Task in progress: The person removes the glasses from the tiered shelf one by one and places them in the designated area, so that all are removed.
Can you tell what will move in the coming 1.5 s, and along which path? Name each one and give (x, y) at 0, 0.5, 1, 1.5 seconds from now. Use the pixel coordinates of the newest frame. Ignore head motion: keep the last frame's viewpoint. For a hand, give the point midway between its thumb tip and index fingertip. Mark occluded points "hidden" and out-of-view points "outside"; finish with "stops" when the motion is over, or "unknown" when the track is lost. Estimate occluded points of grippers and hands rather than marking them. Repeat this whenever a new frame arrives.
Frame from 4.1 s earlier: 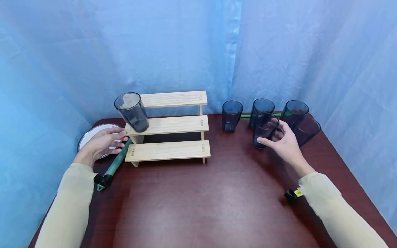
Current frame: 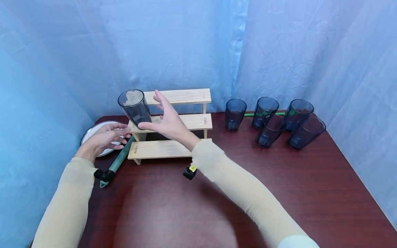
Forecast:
right hand: (152, 106) (140, 104) stops

